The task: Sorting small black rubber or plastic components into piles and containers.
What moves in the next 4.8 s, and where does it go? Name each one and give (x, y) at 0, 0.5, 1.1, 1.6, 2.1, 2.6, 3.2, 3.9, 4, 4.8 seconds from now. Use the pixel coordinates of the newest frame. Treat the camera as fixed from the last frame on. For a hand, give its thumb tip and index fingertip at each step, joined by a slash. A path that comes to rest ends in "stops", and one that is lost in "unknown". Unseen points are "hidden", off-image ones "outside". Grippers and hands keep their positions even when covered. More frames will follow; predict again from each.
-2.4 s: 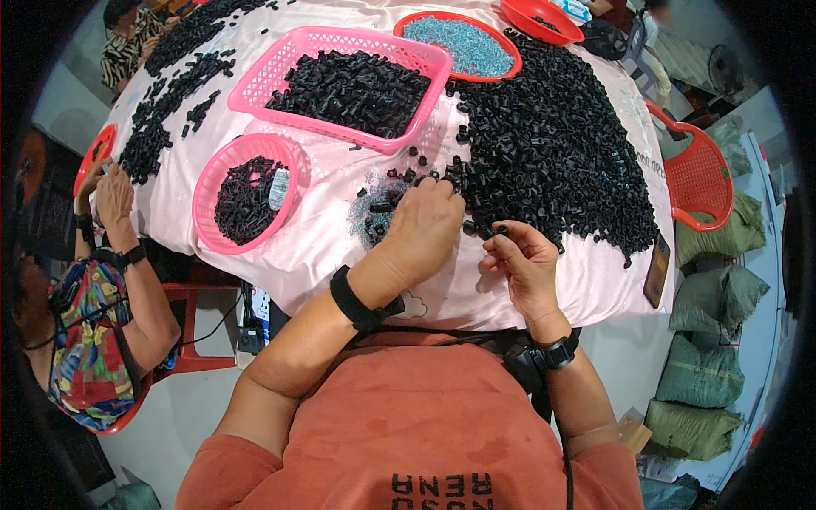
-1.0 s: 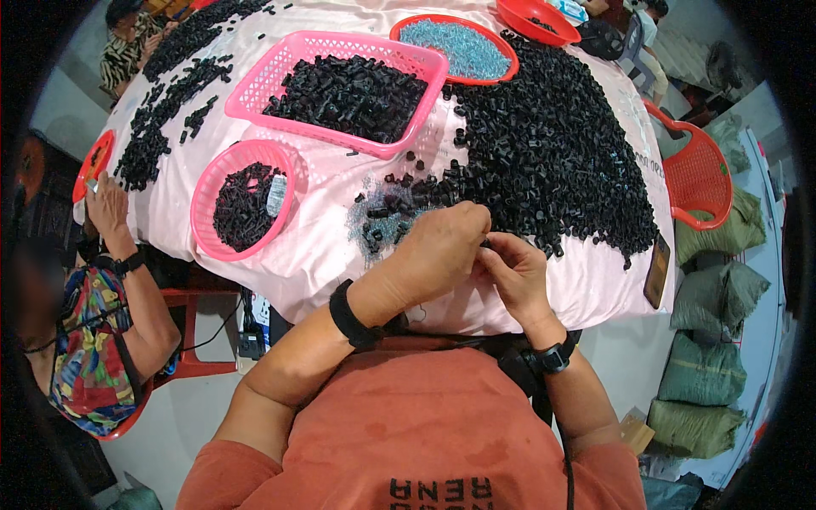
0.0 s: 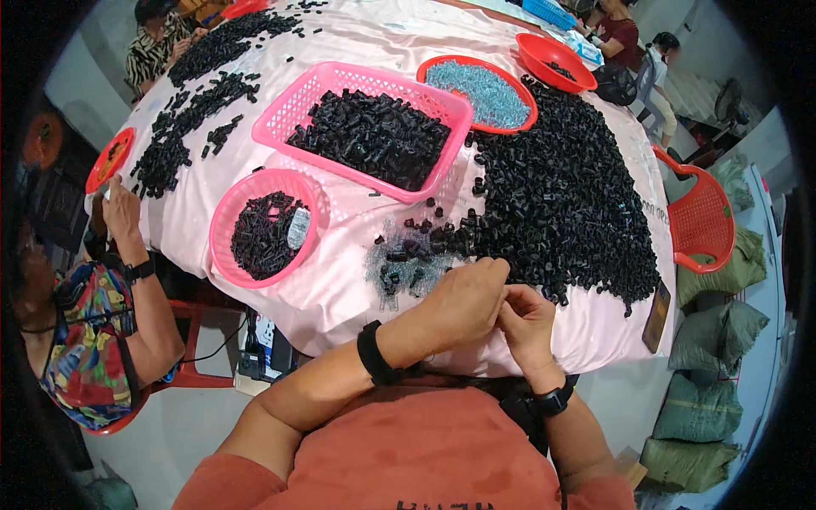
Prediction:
small black plastic cap: (503, 289) (506, 289) (508, 288) (507, 286) (501, 287) (498, 272) (508, 269) (504, 277) (504, 279) hidden
left hand: (503, 291)/(495, 283) (465, 239)/(468, 227) (436, 235)/(443, 225) (442, 237)/(451, 230) (468, 251)/(475, 240) (494, 278)/(496, 255) (501, 280)/(504, 262) (499, 294)/(507, 259) (499, 295)/(509, 261) (427, 175)/(425, 140)
right hand: (496, 299)/(493, 292) (500, 295)/(499, 287) (511, 290)/(504, 278) (507, 291)/(503, 285) (503, 290)/(497, 284) (493, 280)/(484, 273) (509, 272)/(498, 267) (513, 274)/(497, 279) (515, 276)/(499, 281) (520, 280)/(498, 279)

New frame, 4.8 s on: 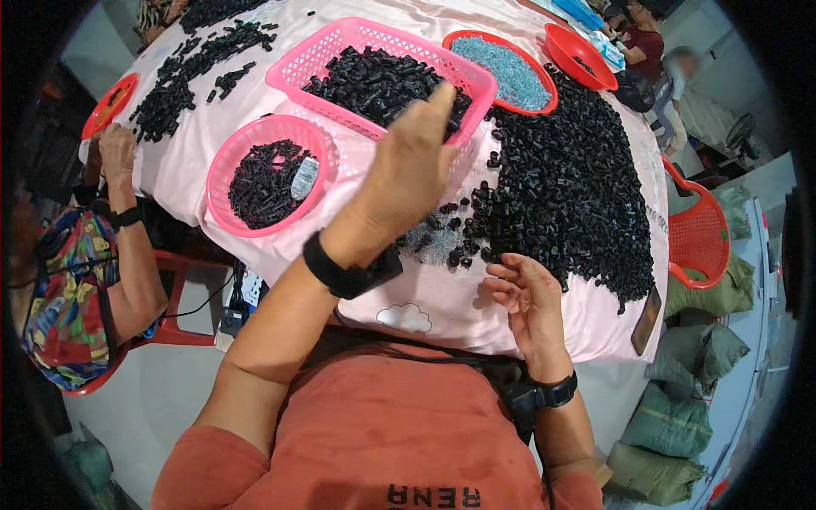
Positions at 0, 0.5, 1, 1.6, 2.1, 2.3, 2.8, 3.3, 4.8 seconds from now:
small black plastic cap: hidden hidden hidden hidden (501, 218) (510, 242) (511, 251) (522, 245) (504, 246)
left hand: (450, 140)/(454, 103) (453, 213)/(460, 211) (460, 206)/(461, 200) (471, 207)/(477, 198) (491, 218)/(496, 205) (506, 247)/(510, 232) (457, 205)/(461, 192) (451, 215)/(453, 202) (507, 232)/(511, 229)
right hand: (527, 260)/(504, 256) (515, 256)/(501, 250) (507, 255)/(497, 248) (508, 257)/(499, 248) (510, 255)/(506, 240) (507, 258)/(504, 242) (512, 257)/(506, 246) (522, 251)/(517, 240) (503, 252)/(497, 240)

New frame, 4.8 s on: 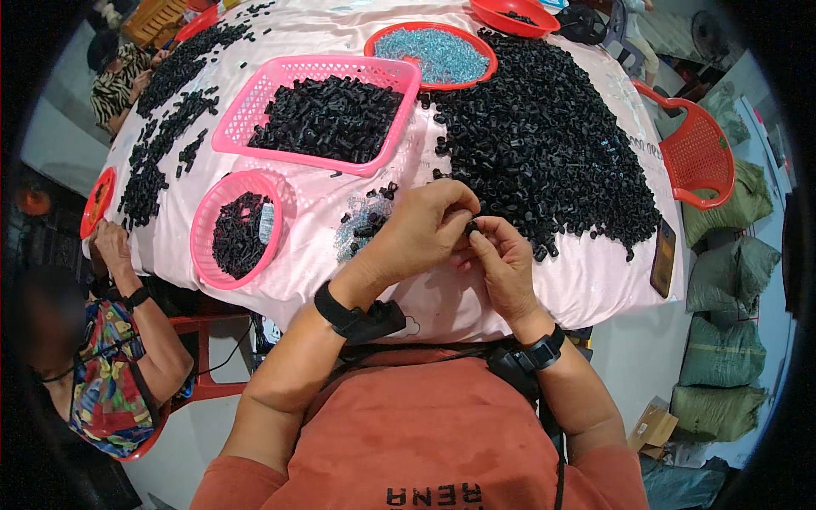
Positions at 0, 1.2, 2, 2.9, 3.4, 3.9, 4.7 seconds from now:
left hand: (468, 213)/(473, 210) (478, 228)/(466, 228) (395, 196)/(401, 188) (452, 213)/(457, 207) (466, 225)/(476, 218) (471, 240)/(485, 218) (466, 252)/(470, 228)
right hand: (474, 234)/(466, 224) (475, 240)/(468, 231) (479, 234)/(473, 224) (473, 235)/(466, 227) (471, 236)/(460, 228) (477, 234)/(464, 233) (474, 238)/(466, 241)

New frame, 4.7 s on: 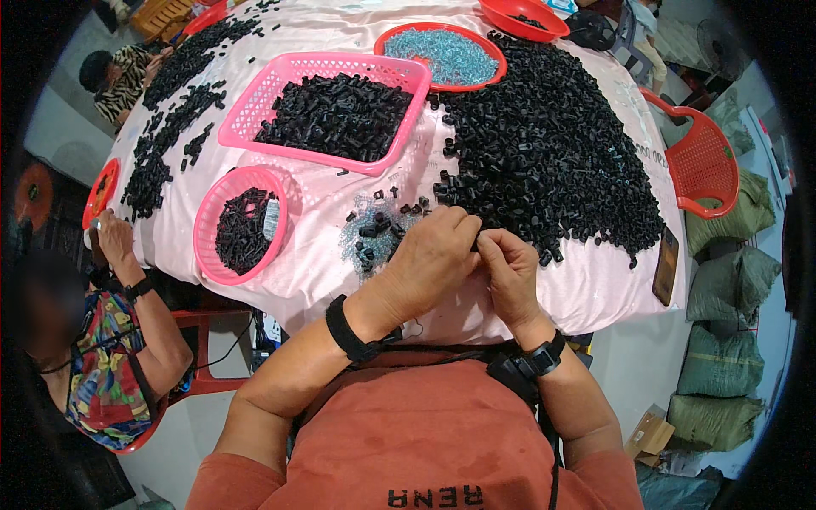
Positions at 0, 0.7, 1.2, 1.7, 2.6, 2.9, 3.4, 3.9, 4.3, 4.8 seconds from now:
left hand: (471, 254)/(476, 231) (378, 130)/(379, 106) (421, 207)/(426, 203) (431, 201)/(434, 199) (443, 209)/(443, 209) (431, 206)/(433, 203) (426, 203)/(429, 202) (441, 195)/(447, 187) (443, 205)/(440, 201) (438, 206)/(441, 200)
right hand: (479, 240)/(470, 244) (501, 226)/(478, 222) (495, 228)/(479, 219) (492, 230)/(479, 220) (488, 232)/(476, 222) (492, 232)/(481, 221) (488, 233)/(479, 222) stops

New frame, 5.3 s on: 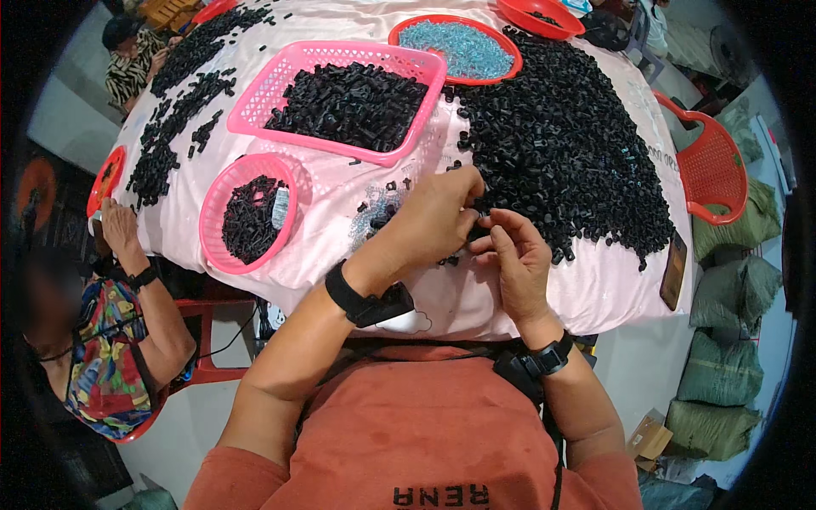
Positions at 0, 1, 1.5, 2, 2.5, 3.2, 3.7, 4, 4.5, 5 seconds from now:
small black plastic cap: (485, 217) (490, 224) (490, 225) (492, 221) (489, 228) (476, 222) (477, 228) (482, 229) (492, 231) (497, 229)
left hand: (470, 211)/(473, 196) (447, 217)/(453, 215) (442, 204)/(441, 202) (441, 200)/(440, 196) (477, 236)/(486, 228) (450, 209)/(461, 202) (461, 217)/(475, 212) (474, 222)/(482, 213) (480, 223)/(486, 215) (483, 225)/(483, 220)
right hand: (495, 227)/(490, 213) (493, 229)/(491, 219) (489, 231)/(487, 220) (487, 224)/(483, 220) (482, 233)/(481, 223) (479, 224)/(481, 218) (476, 238)/(473, 225) (478, 238)/(474, 224) (484, 235)/(481, 226) (489, 233)/(483, 228)

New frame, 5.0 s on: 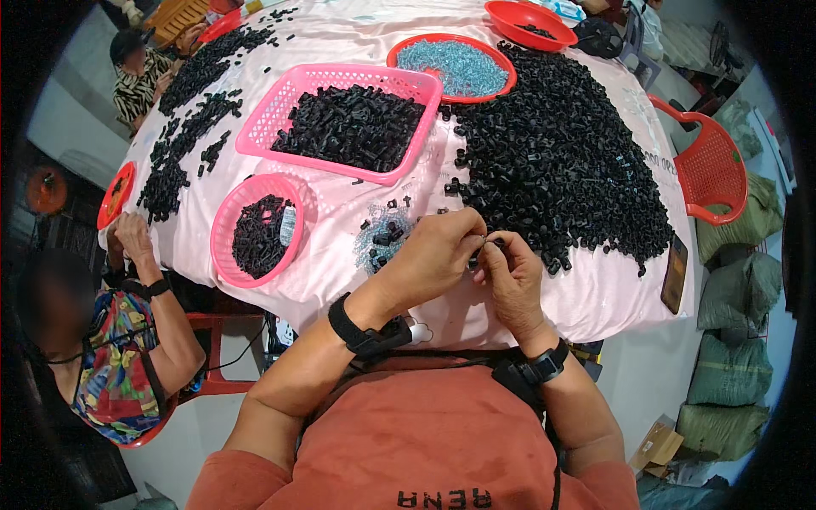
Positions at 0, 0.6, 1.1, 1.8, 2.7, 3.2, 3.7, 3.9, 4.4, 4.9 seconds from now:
left hand: (480, 239)/(480, 234) (482, 237)/(481, 233) (478, 225)/(475, 228) (485, 240)/(488, 233) (463, 224)/(480, 219) (469, 238)/(494, 220) (473, 238)/(498, 225) (475, 240)/(495, 231) (475, 237)/(490, 231) (481, 233)/(487, 227)

